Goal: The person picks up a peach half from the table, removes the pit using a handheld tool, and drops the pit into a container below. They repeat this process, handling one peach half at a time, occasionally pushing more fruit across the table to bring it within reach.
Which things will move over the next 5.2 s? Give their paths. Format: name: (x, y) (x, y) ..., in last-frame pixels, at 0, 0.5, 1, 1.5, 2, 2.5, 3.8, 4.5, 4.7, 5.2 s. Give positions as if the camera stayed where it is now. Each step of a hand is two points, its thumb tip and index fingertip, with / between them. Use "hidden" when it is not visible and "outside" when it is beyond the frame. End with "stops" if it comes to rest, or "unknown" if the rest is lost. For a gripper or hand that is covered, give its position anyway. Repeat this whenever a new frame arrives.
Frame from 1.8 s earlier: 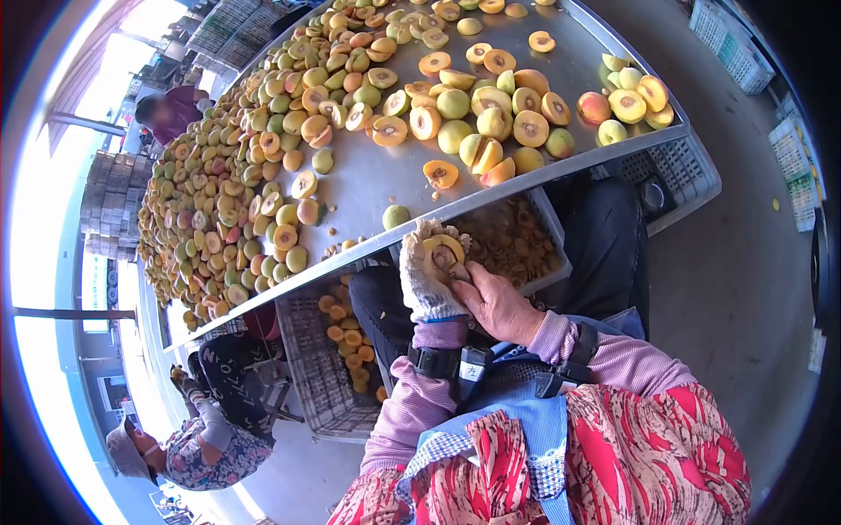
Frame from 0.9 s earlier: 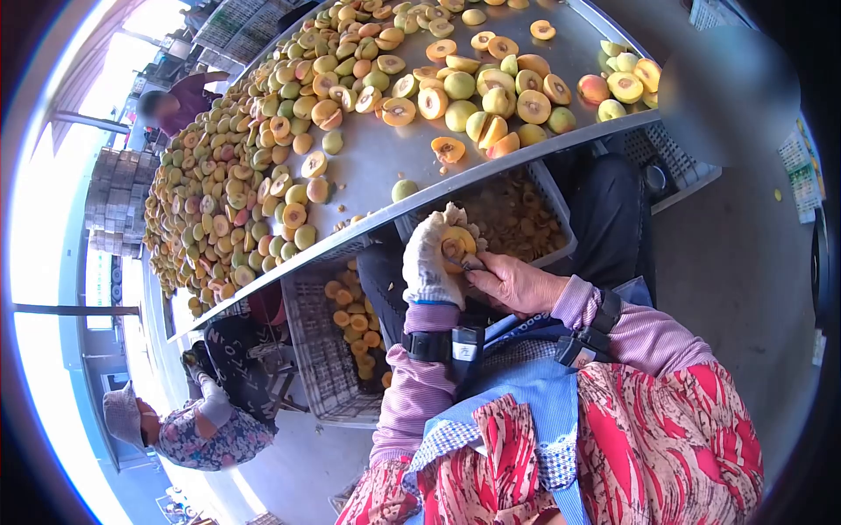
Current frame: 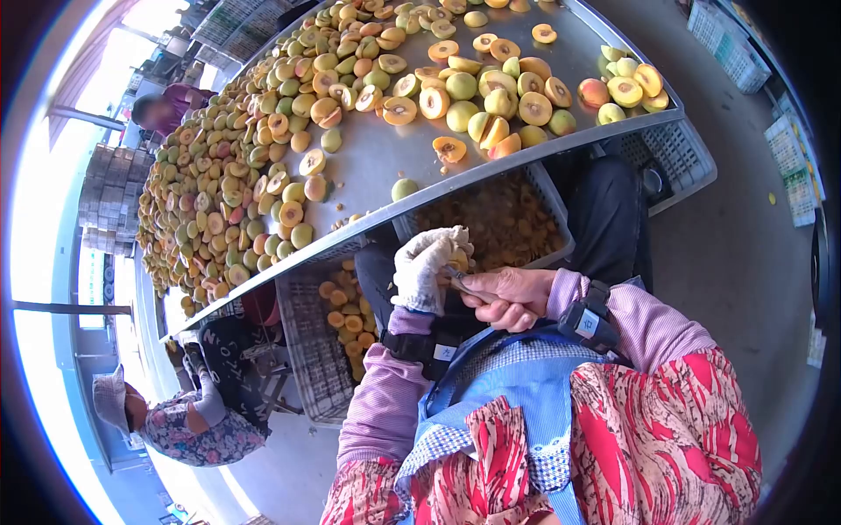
metal pitting tool: (465, 285) (484, 256) (458, 245) (497, 212) (490, 191) (477, 241) (471, 248) (497, 250) (490, 240) (504, 211)
yellow peach half: (455, 261) (469, 245) (431, 252) hidden hidden hidden hidden hidden hidden hidden
ragged orange peach half: (449, 150) (449, 150) (449, 150) (449, 150) (461, 187) (449, 234) (460, 238) (482, 238) (483, 233) (473, 214)
left hand: (447, 243)/(456, 235) (448, 219)/(462, 217) (395, 240)/(410, 234) (398, 158)/(369, 148) (449, 168)/(453, 165) (417, 210)/(442, 203) (444, 211)/(462, 216) (457, 202)/(477, 214) (455, 202)/(475, 211) (445, 201)/(457, 192)
right hand: (464, 277)/(480, 301) (485, 270)/(493, 257) (462, 253)/(473, 243) (498, 221)/(505, 215) (496, 209)/(495, 210) (479, 254)/(483, 247) (482, 251)/(500, 278) (501, 243)/(519, 273) (502, 249)/(516, 274) (510, 225)/(504, 227)

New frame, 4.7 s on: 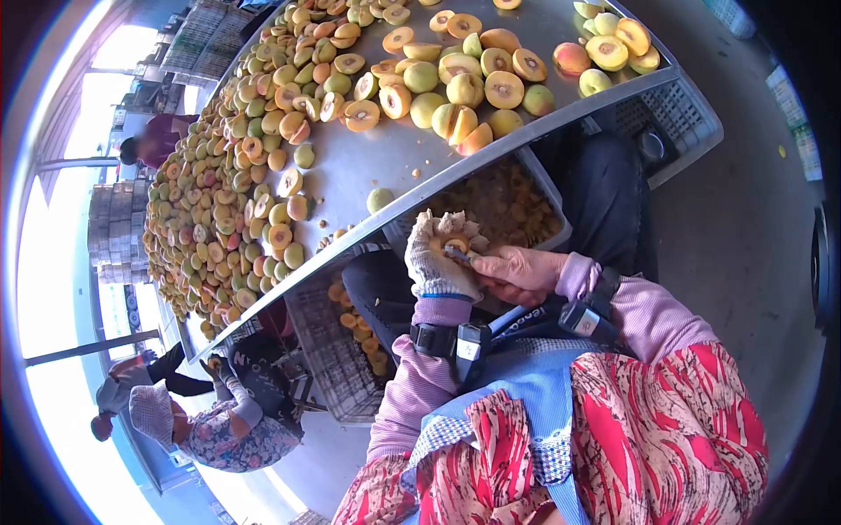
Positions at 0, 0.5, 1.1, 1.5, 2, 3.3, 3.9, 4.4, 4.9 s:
metal pitting tool: (461, 256) (476, 218) (451, 221) (469, 206) (465, 198) (477, 197) (486, 220) (432, 151) (425, 207)
ragged orange peach half: (453, 248) (442, 229) (442, 257) (442, 248) (412, 267) (349, 318) (349, 185) (355, 110) (355, 110)
yellow-orange peach half: (361, 115) (361, 115) (361, 115) (361, 115) (361, 115) (361, 115) (361, 115) (380, 170) (423, 239)
left hand: (422, 217)/(445, 223) (411, 218)/(423, 205) (435, 278)/(436, 235) (425, 262)/(437, 232) (389, 283)/(407, 253) (335, 334)/(338, 309) (351, 112)/(329, 113) (371, 175)/(362, 155) (435, 256)/(399, 217)
right hand: (474, 264)/(493, 287) (482, 235)/(479, 234) (457, 250)/(452, 242) (460, 241)/(462, 230) (458, 216)/(467, 198) (482, 219)/(486, 197) (487, 235)/(495, 224) (427, 184)/(430, 188) (420, 239)/(422, 239)

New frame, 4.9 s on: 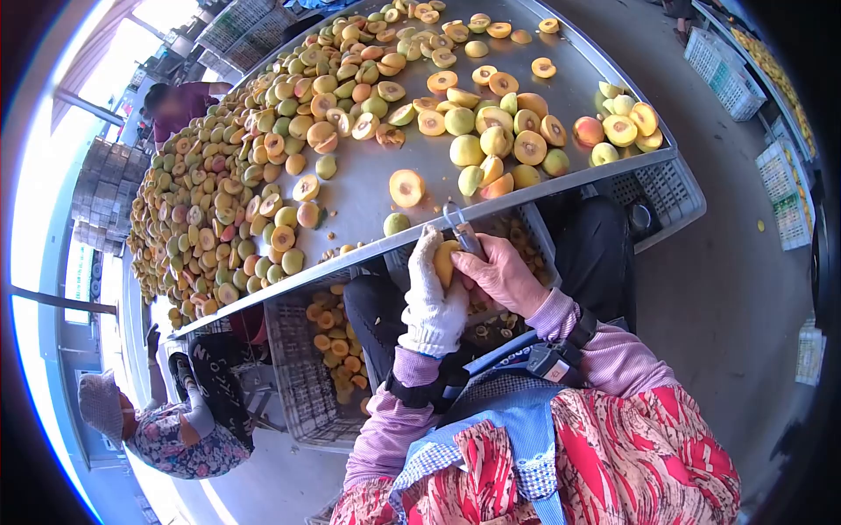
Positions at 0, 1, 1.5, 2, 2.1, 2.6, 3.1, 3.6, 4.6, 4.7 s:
metal pitting tool: (463, 231) (441, 282) (462, 291) (470, 316) (476, 323) (474, 326) (503, 293) (479, 239) (448, 281) (448, 279)
yellow-orange peach half: (447, 262) (428, 273) (444, 281) (458, 298) (467, 303) (463, 304) hidden hidden hidden hidden
orange peach half: (406, 188) (406, 188) (406, 188) (406, 188) (406, 188) (406, 188) (406, 188) (421, 184) (436, 268) (435, 263)
left hand: (456, 279)/(433, 238) (383, 258)/(412, 244) (412, 238)/(449, 247) (450, 271)/(456, 272) (470, 290)/(469, 286) (440, 272)/(460, 269) (351, 228)/(321, 220) (426, 182)/(416, 168) (397, 258)/(415, 246) (400, 257)/(414, 243)
right hand: (454, 258)/(452, 260) (444, 302)/(449, 291) (463, 310)/(453, 309) (472, 335)/(469, 333) (475, 339)/(478, 342) (483, 331)/(496, 350) (510, 308)/(504, 294) (482, 259)/(481, 265) (450, 296)/(450, 292) (449, 292)/(447, 297)

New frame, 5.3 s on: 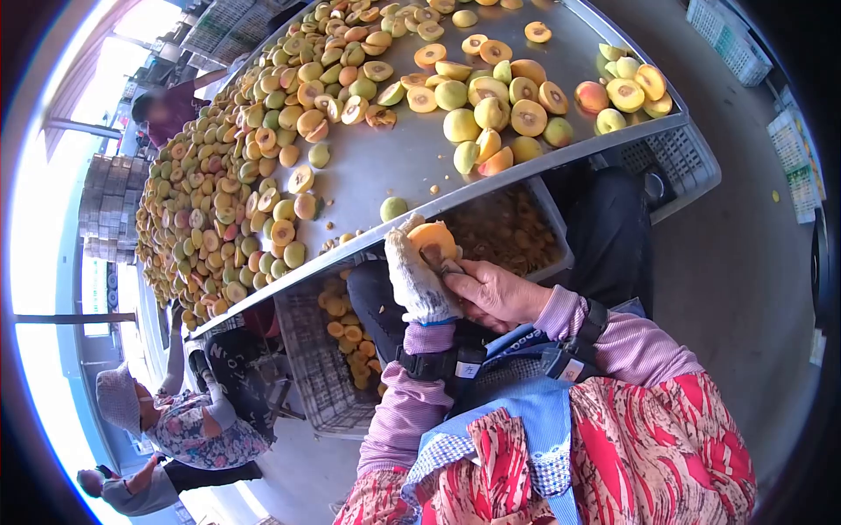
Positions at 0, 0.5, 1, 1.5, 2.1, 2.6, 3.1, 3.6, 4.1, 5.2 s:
metal pitting tool: (444, 264) (463, 289) (474, 314) (470, 279) (483, 275) (478, 277) (455, 261) (587, 161) (564, 173) (508, 159)
orange peach half: (431, 244) (453, 265) (464, 277) (456, 255) (467, 248) (467, 265) (323, 300) hidden hidden hidden
heap of peach halves: (494, 108) (494, 108) (494, 108) (494, 108) (494, 108) (494, 108) (494, 108) (503, 97) (392, 150) (367, 131)
left hand: (396, 240)/(418, 224) (424, 242)/(442, 238) (457, 262)/(463, 255) (429, 229)/(449, 227) (428, 225)/(461, 211) (451, 246)/(460, 233) (298, 287)/(305, 283) (567, 90)/(552, 52) (428, 119)/(423, 99) (307, 85)/(306, 87)
right hand: (447, 277)/(449, 292) (466, 294)/(483, 315) (472, 302)/(490, 326) (482, 289)/(497, 309) (488, 277)/(496, 300) (464, 294)/(458, 266) (460, 284)/(464, 261) (560, 169)/(566, 171) (544, 184)/(549, 187) (486, 184)/(491, 182)

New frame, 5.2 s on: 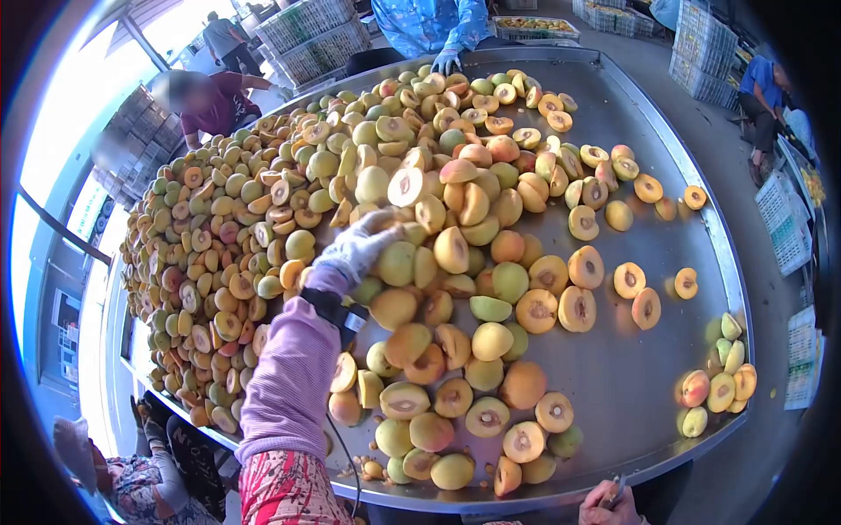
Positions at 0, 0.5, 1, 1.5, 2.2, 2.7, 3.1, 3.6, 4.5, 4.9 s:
metal pitting tool: (614, 492) (614, 497) (609, 504) (591, 520) outside outside outside outside outside outside
large orange peach half: hidden (473, 460) (473, 460) (473, 460) (461, 452) outside outside (501, 520) (492, 512) (495, 517)
heap of peach halves: (453, 328) (553, 365) (574, 360) (580, 420) stops
left hand: (400, 233)/(392, 221) (461, 192)/(446, 173) (564, 256)/(553, 222) (543, 382)/(540, 339) (492, 499)/(451, 467) outside outside outside (479, 524)/(489, 511) outside/(493, 519)
right hand: (583, 512)/(587, 507) (588, 518)/(590, 511) outside/(584, 514) outside outside outside outside outside outside outside

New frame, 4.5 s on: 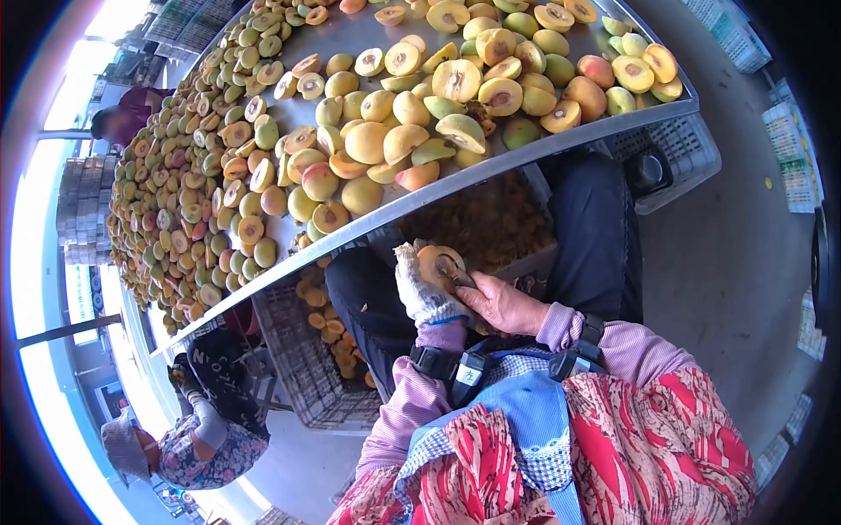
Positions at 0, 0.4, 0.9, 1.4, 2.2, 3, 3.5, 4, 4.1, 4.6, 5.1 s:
metal pitting tool: (455, 273) (459, 276) (459, 271) (454, 278) (469, 301) (468, 335) (463, 285) (482, 259) (486, 266) (487, 260) (477, 250)
large orange peach half: (440, 266) (442, 268) (440, 263) (438, 267) (451, 281) (457, 282) (446, 262) hidden hidden hidden hidden
pale yellow peach half: (368, 142) (368, 142) (368, 142) (368, 142) (368, 142) (368, 142) (368, 142) (368, 142) (368, 142) (375, 131) (410, 245)
left hand: (402, 253)/(414, 243) (410, 255)/(418, 248) (410, 256)/(418, 240) (408, 256)/(410, 247) (423, 252)/(445, 251) (451, 282)/(452, 263) (408, 255)/(434, 255) (269, 278)/(252, 275) (289, 236)/(273, 227) (369, 146)/(366, 109) (415, 240)/(397, 223)
right hand: (458, 289)/(462, 288) (459, 293)/(460, 296) (459, 291)/(465, 288) (455, 295)/(457, 304) (467, 319)/(461, 311) (465, 329)/(479, 349) (477, 303)/(487, 288) (492, 275)/(495, 250) (493, 278)/(497, 253) (500, 277)/(501, 263) (478, 260)/(480, 265)

